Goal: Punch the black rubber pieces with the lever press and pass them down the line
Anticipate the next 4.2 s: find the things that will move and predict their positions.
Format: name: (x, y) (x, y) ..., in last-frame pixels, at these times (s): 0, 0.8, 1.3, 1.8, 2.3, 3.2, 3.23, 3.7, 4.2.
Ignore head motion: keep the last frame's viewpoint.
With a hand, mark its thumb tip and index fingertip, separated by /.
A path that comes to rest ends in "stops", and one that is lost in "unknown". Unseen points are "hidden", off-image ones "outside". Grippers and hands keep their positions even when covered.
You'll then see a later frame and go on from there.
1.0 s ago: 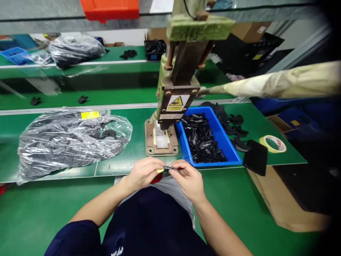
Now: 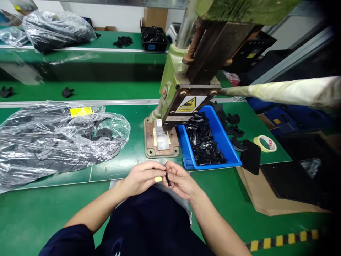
tape-wrapped press lever: (288, 92) (288, 92) (288, 92) (221, 137) (222, 137) stops
small black clip: (168, 179) (157, 131) (162, 132) hidden hidden hidden hidden hidden hidden
black rubber crescent: hidden hidden hidden hidden (104, 133) (141, 148) (141, 148) (153, 134) (153, 133)
left hand: (160, 179)/(167, 176) (155, 134)/(156, 135) (153, 137)/(161, 134) (151, 141)/(159, 136) (100, 134)/(104, 131) (140, 147)/(142, 144) (141, 147)/(143, 143) (157, 134)/(151, 127) (156, 135)/(151, 132)
right hand: (169, 175)/(167, 171) (190, 173)/(186, 178) outside/(330, 101) (227, 162)/(227, 164) (224, 171)/(228, 175) (224, 172)/(226, 177) (225, 172)/(226, 177) (220, 170)/(224, 173) (223, 171)/(225, 174)

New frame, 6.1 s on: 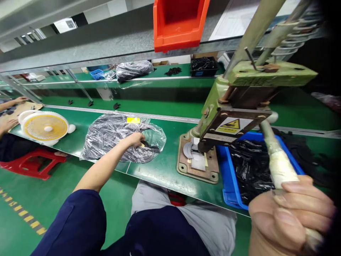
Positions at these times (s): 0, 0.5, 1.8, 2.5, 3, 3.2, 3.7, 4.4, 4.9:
tape-wrapped press lever: (281, 169) (281, 168) (284, 167) (288, 166) (288, 167) (287, 166) (290, 166) outside outside
black rubber crescent: (144, 143) (148, 137) (184, 146) (189, 149) (187, 150) (186, 151) (186, 150) (187, 158) (193, 175)
left hand: (139, 145)/(143, 143) (156, 137)/(153, 132) (194, 148)/(189, 142) (196, 150)/(189, 146) (191, 151)/(191, 148) (192, 151)/(192, 148) (190, 150)/(188, 147) (187, 163)/(183, 155) (191, 178)/(197, 173)
right hand: (273, 209)/(290, 216) (272, 205)/(287, 219) (272, 204)/(282, 215) (272, 204)/(285, 216) (280, 209)/(288, 218) (283, 211)/(288, 220) (286, 210)/(298, 218) (204, 169)/(199, 169) (191, 186)/(185, 186)

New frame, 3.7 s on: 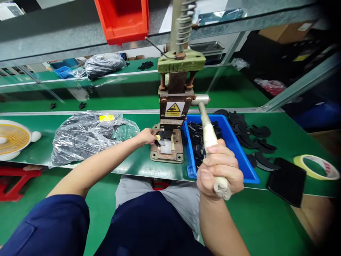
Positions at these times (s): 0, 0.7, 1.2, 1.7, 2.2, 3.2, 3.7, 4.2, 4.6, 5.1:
tape-wrapped press lever: (210, 137) (268, 93) stops
black rubber crescent: (157, 140) (149, 146) (152, 160) (157, 164) (145, 169) (118, 108) (108, 106) (99, 104) stops
left hand: (159, 139)/(156, 137) (151, 150)/(149, 143) (153, 162)/(158, 156) (153, 163)/(153, 161) (139, 169)/(146, 169) (117, 115)/(118, 113) unknown
right hand: (201, 168)/(208, 171) (164, 152)/(163, 153) (153, 168)/(152, 170) (159, 168)/(156, 167) (152, 165)/(147, 160) (167, 152)/(168, 151) unknown

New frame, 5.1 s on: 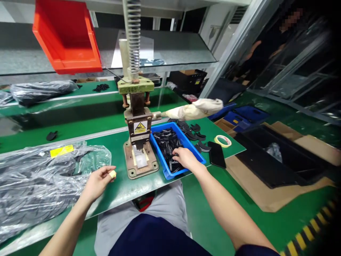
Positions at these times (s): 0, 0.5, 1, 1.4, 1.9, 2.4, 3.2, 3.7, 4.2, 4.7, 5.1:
tape-wrapped press lever: (191, 112) (191, 112) (191, 112) (191, 112) (191, 112) (191, 112) (191, 112) (170, 123) (167, 146) stops
small black clip: hidden (174, 158) (153, 189) (153, 197) (150, 195) (155, 203) (135, 153) (138, 153) hidden hidden hidden
left hand: (116, 173)/(115, 169) (136, 180)/(135, 174) (147, 193)/(150, 192) (144, 199)/(147, 198) (145, 199)/(148, 197) (148, 203)/(152, 200) (132, 156)/(137, 156) (131, 158)/(137, 155) (122, 160)/(127, 156) (62, 197)/(52, 187) (73, 183)/(61, 175)
right hand: (169, 157)/(171, 153) (173, 157)/(171, 156) (154, 192)/(154, 190) (151, 201)/(154, 198) (150, 198)/(154, 194) (154, 198)/(153, 197) (177, 173)/(174, 178) (195, 125)/(184, 129) (173, 170)/(184, 172) unknown

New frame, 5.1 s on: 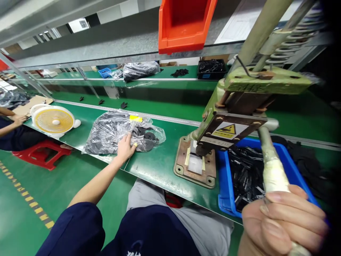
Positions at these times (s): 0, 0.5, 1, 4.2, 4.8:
black rubber crescent: hidden hidden (154, 135) (189, 150) (187, 151)
left hand: (136, 144)/(132, 134) (135, 143)/(140, 139) (150, 136)/(155, 136) (192, 153)/(187, 150) (187, 154)/(188, 152)
right hand: (260, 202)/(272, 216) (267, 217)/(276, 231) (266, 214)/(267, 228) (264, 214)/(269, 224) (265, 212)/(275, 229)

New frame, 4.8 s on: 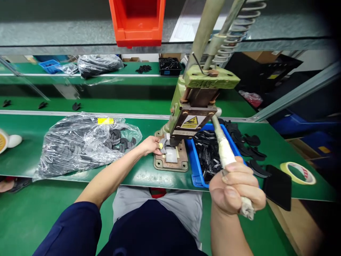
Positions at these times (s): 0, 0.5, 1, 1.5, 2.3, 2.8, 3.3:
black rubber crescent: hidden hidden (131, 146) (122, 144) (138, 139) (161, 147) (164, 145)
left hand: (162, 148)/(163, 147) (129, 136)/(131, 133) (130, 152)/(128, 146) (127, 142)/(123, 141) (142, 135)/(140, 136) (168, 143)/(162, 143) (169, 141)/(168, 140)

